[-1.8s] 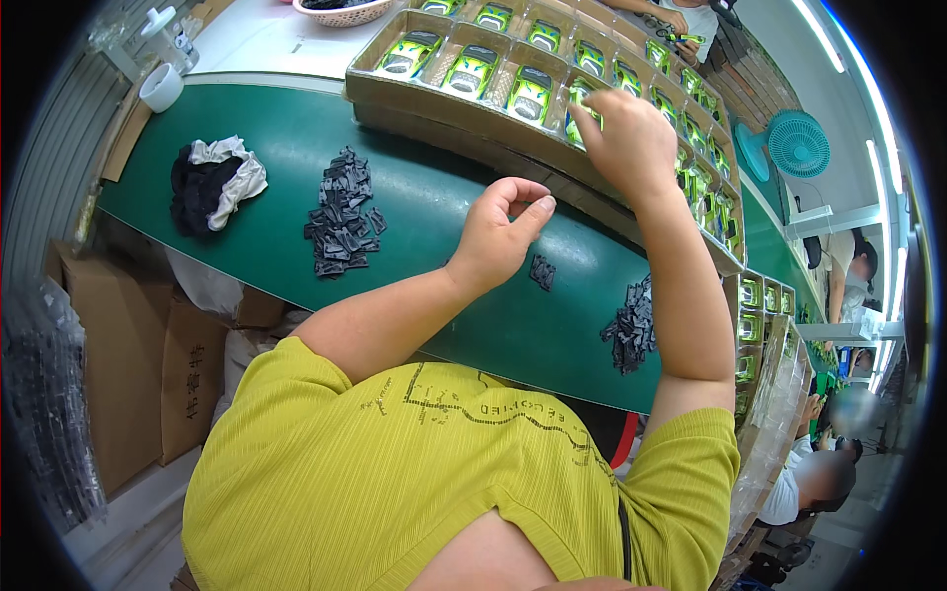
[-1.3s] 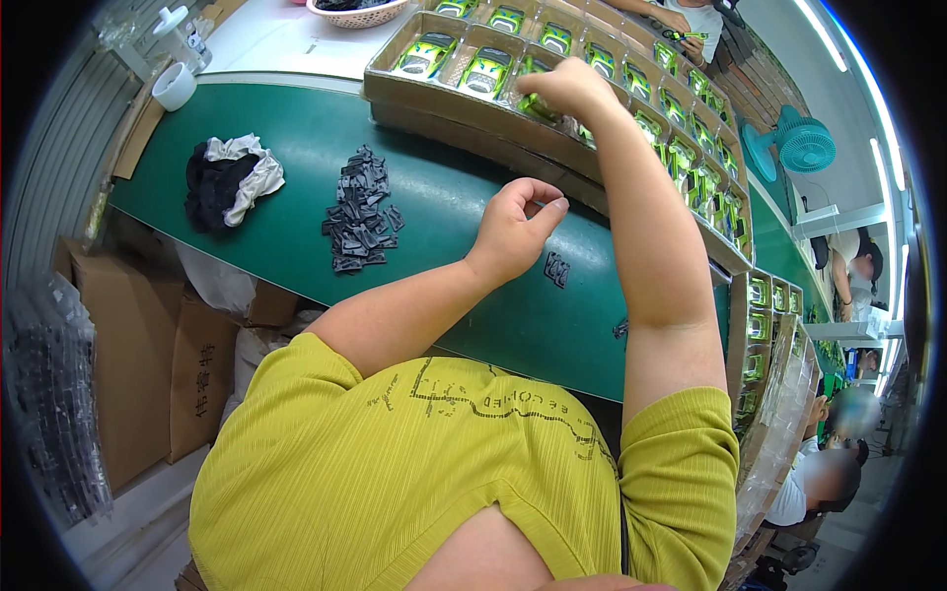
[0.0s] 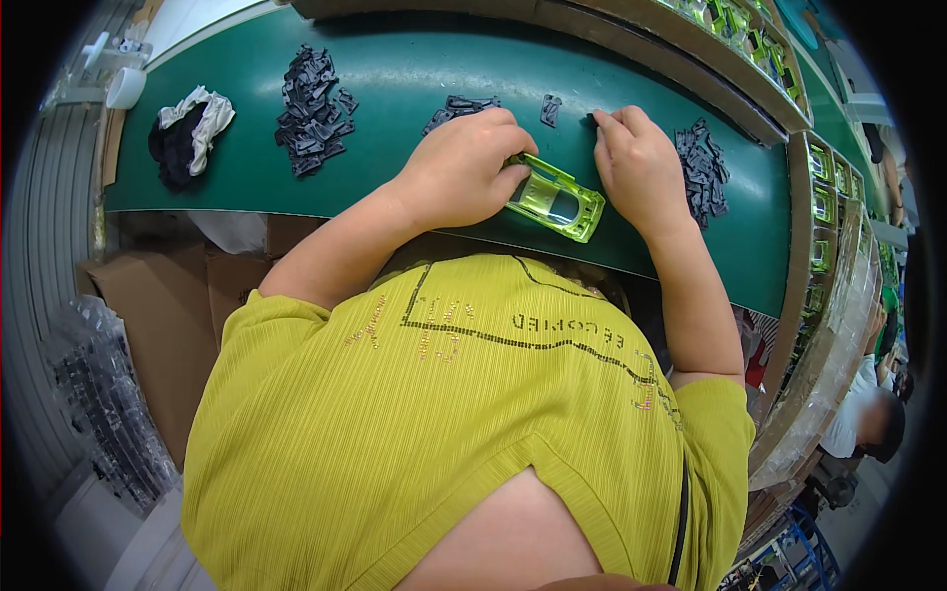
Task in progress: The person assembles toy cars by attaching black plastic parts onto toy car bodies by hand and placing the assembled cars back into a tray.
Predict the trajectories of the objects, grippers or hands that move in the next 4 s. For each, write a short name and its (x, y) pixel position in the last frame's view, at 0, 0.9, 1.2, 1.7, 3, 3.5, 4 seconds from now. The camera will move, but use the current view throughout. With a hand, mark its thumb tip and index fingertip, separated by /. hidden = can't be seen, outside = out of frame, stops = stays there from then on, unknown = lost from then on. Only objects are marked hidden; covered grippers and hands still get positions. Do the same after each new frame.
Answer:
small black plastic part: (592, 121) (537, 174) (539, 174) (542, 174) hidden hidden hidden
left hand: (520, 172)/(525, 153) (518, 179)/(521, 164) (519, 178)/(520, 164) (520, 177)/(527, 162) (529, 179)/(524, 168) (541, 214)/(536, 158) (531, 226)/(537, 166)
right hand: (595, 137)/(595, 123) (558, 181)/(558, 173) (564, 182)/(563, 175) (569, 180)/(566, 173) (567, 178)/(574, 175) (565, 164)/(570, 149) (476, 102)/(465, 83)

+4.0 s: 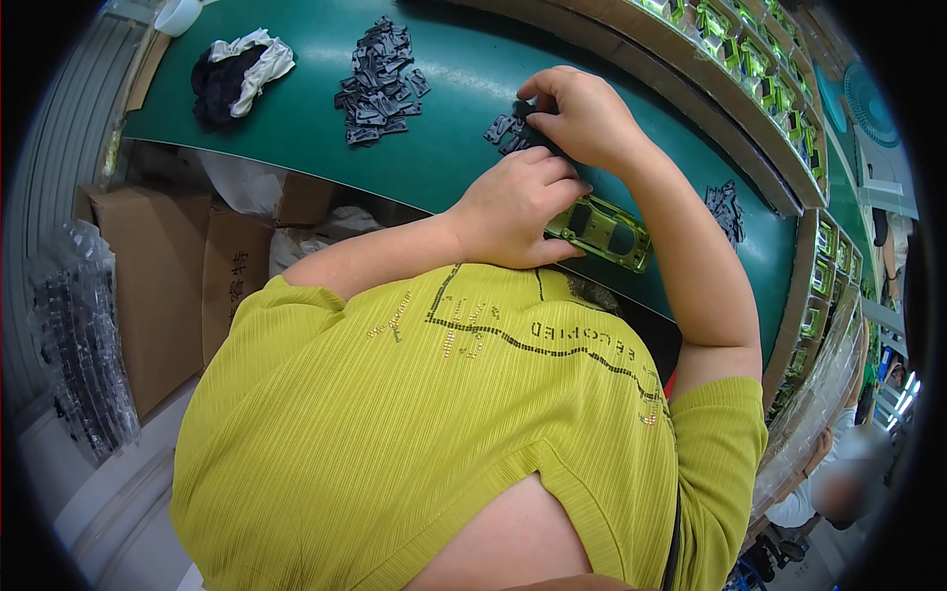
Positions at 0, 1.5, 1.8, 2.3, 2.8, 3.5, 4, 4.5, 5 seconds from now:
green toy car body: (595, 228) (579, 200) (584, 202) (594, 206) (595, 215) (620, 202) (652, 185) (661, 172) (649, 173)
small black plastic part: (524, 109) (576, 214) (577, 216) hidden hidden hidden hidden hidden hidden
left hand: (567, 246)/(585, 191) (561, 216)/(585, 170) (567, 219)/(585, 186) (572, 226)/(573, 219) (569, 235)/(573, 227) (601, 225)/(611, 214) (640, 202)/(637, 192) (658, 177)/(646, 171) (652, 141)/(666, 118)
right hand: (537, 117)/(531, 97) (602, 225)/(596, 217) (608, 226)/(596, 217) (598, 238)/(602, 230) (601, 250)/(604, 239) (638, 238)/(648, 222) (667, 215)/(681, 200) (666, 191)/(678, 176) (674, 186)/(671, 164)

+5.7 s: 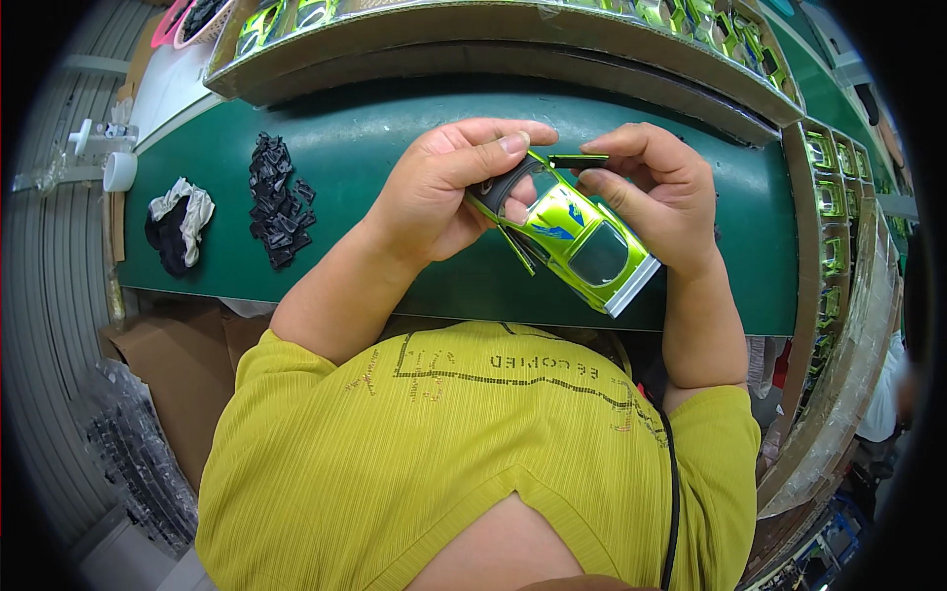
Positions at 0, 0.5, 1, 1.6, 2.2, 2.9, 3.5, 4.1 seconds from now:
green toy car body: (562, 229) (564, 234) (567, 236) (547, 133) (529, 133) (555, 148) (546, 134) (537, 126)
left hand: (515, 135)/(552, 137) (520, 138)/(554, 138) (536, 155)/(561, 148) (480, 100)/(494, 93) (462, 85)/(473, 98) (476, 87)/(472, 111) (462, 82)/(481, 106) (449, 82)/(469, 101)
right hand: (588, 173)/(588, 156) (594, 176)/(596, 161) (581, 189)/(585, 172) (596, 180)/(604, 169) (540, 193)/(543, 179) (534, 182)/(512, 180) (550, 172)/(548, 216) (553, 171)/(550, 209)

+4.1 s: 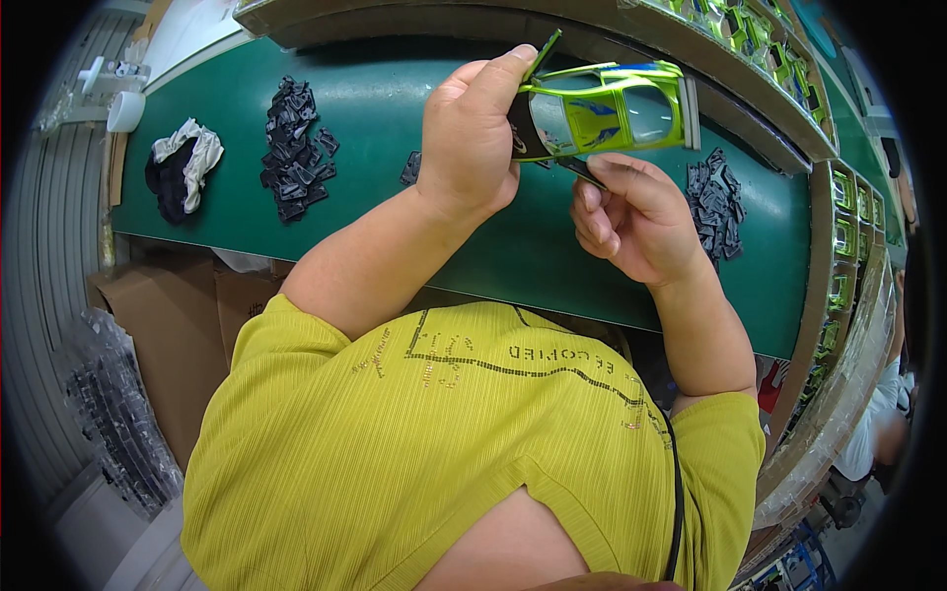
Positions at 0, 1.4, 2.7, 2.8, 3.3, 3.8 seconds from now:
green toy car body: (596, 112) (588, 116) (577, 138) (583, 114) outside outside
left hand: (515, 50)/(531, 73) (513, 51)/(533, 74) (558, 43)/(555, 100) (537, 23)/(536, 81) outside (219, 26)/(236, 25)
right hand: (602, 161)/(593, 198) (587, 182)/(600, 173) (579, 169)/(605, 96) (602, 142)/(634, 70) outside outside

